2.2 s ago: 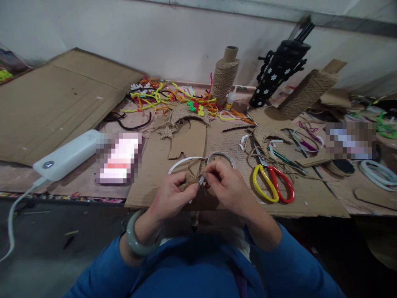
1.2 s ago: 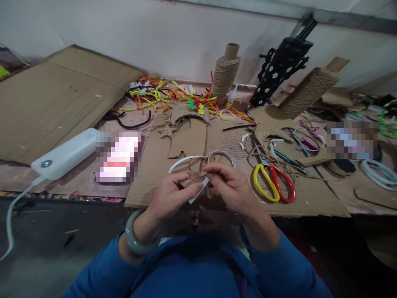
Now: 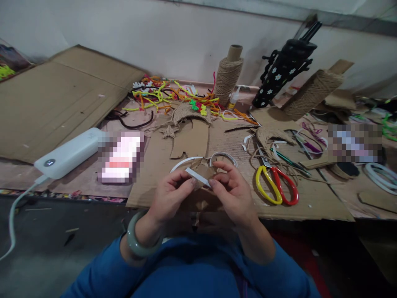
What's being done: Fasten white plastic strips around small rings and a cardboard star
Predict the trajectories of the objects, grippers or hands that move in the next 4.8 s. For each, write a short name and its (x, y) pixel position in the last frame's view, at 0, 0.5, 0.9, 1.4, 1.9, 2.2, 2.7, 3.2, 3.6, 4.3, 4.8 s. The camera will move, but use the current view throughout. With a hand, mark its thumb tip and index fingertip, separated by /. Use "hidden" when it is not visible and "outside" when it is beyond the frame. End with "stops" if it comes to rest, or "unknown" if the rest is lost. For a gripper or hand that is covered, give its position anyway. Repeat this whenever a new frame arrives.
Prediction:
small cardboard star: (201, 175) (202, 174) (200, 181) (201, 181) (201, 182) (201, 182) (202, 182) (201, 182) (202, 184) stops
left hand: (195, 179)/(198, 178) (196, 178)/(196, 182) (198, 179)/(201, 186) (198, 180)/(201, 189) (197, 180)/(201, 189) (197, 180)/(200, 189) (197, 180)/(200, 188) (196, 180)/(199, 189) (197, 182)/(199, 189) (197, 179)/(200, 182) (196, 178)/(199, 186)
right hand: (210, 181)/(212, 164) (218, 177)/(215, 171) (204, 177)/(199, 179) (204, 176)/(201, 181) (204, 176)/(201, 181) (205, 176)/(201, 181) (207, 175)/(204, 180) (204, 175)/(198, 165) (208, 174)/(200, 169) (204, 176)/(199, 171) (204, 177)/(198, 172)

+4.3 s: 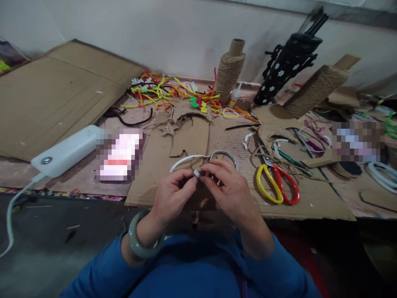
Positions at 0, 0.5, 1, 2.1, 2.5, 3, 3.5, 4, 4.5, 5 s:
white plastic strip: (197, 173) (197, 174) (197, 175) (198, 174) (198, 161) (202, 165) (206, 163) (194, 188) (198, 180) (188, 166)
small cardboard star: (200, 184) (200, 185) (200, 185) (199, 182) (200, 168) (199, 163) (207, 165) (194, 189) (200, 180) (193, 166)
left hand: (196, 178)/(200, 181) (196, 177)/(199, 184) (196, 177)/(197, 187) (194, 176)/(199, 181) (197, 177)/(202, 180) (195, 177)/(200, 183) (194, 174)/(196, 174) (191, 173)/(192, 181) (195, 182)/(194, 191) (192, 171)/(191, 179)
right hand: (204, 175)/(199, 170) (204, 176)/(198, 171) (206, 176)/(199, 169) (208, 177)/(200, 179) (209, 174)/(202, 173) (203, 156)/(196, 149) (211, 158)/(207, 152) (203, 184)/(196, 183) (207, 172)/(202, 169) (199, 182)/(199, 185)

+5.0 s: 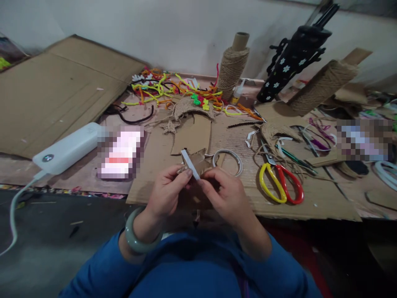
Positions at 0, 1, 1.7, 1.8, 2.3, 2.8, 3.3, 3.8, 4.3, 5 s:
right hand: (201, 181)/(201, 184) (206, 179)/(199, 181) (208, 179)/(201, 186) (209, 178)/(203, 185) (203, 179)/(198, 170) stops

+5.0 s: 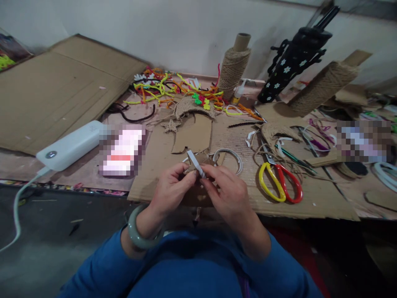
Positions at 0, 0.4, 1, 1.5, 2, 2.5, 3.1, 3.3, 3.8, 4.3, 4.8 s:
left hand: (198, 172)/(197, 179) (198, 174)/(198, 184) (198, 174)/(195, 186) (197, 176)/(196, 186) (197, 176)/(197, 186) (199, 178)/(199, 187) (199, 177)/(197, 187) (198, 177)/(196, 187) (199, 177)/(199, 189) (200, 178)/(199, 190) (198, 176)/(199, 184)
right hand: (204, 178)/(197, 170) (206, 173)/(202, 175) (205, 171)/(202, 174) (206, 172)/(204, 176) (206, 172)/(204, 175) (207, 171)/(205, 174) (208, 169)/(206, 173) (208, 170)/(205, 174) (208, 174)/(204, 177) (209, 174)/(206, 181) (211, 171)/(207, 177)

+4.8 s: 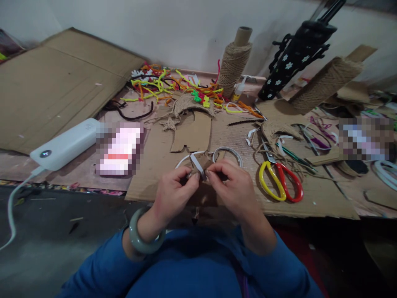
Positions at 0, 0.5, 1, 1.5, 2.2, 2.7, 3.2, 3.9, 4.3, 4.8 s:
white plastic strip: (197, 165) (192, 163) (192, 162) (193, 163) (201, 164) (200, 165) (199, 165) (198, 161) (198, 178) (203, 184)
small cardboard star: (199, 166) (195, 161) (195, 161) (196, 162) (201, 166) (200, 166) (200, 166) (200, 167) (200, 182) (206, 185)
left hand: (197, 175)/(198, 184) (193, 168)/(194, 176) (192, 168)/(194, 176) (194, 170)/(195, 177) (205, 181)/(209, 184) (202, 179)/(208, 180) (203, 177)/(207, 177) (201, 177)/(201, 179) (202, 190)/(206, 168) (200, 172)/(211, 171)
right hand: (210, 170)/(206, 176) (205, 179)/(202, 182) (204, 178)/(201, 182) (205, 177)/(203, 176) (204, 168)/(215, 160) (204, 169)/(215, 161) (205, 169)/(213, 162) (210, 174)/(205, 179) (202, 177)/(197, 182) (218, 179)/(212, 174)

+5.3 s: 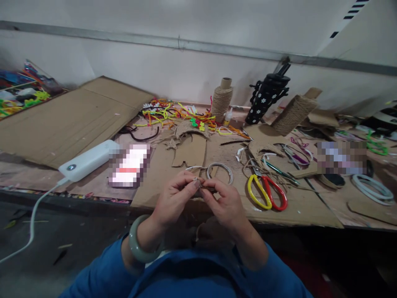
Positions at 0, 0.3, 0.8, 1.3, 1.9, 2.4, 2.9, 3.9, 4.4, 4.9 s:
white plastic strip: (198, 183) (196, 189) (204, 186) (195, 172) (201, 162) (192, 175) (189, 176) (187, 180) stops
small cardboard star: (198, 190) (197, 193) (204, 190) (197, 179) (200, 165) (194, 179) (191, 181) stops
left hand: (198, 182)/(204, 184) (197, 179)/(200, 188) (204, 183)/(208, 182) (198, 174)/(203, 173) (200, 161)/(206, 160) (192, 175)/(197, 166) (188, 176)/(194, 168) (184, 177)/(182, 169) (183, 178)/(183, 172) (182, 179)/(186, 169)
right hand: (201, 189)/(197, 190) (200, 191)/(196, 195) (206, 183)/(200, 185) (197, 169)/(196, 171) (202, 148)/(199, 156) (194, 169)/(194, 173) (192, 172)/(191, 175) (191, 171)/(183, 169) (189, 173)/(183, 175) (189, 173)/(188, 178)

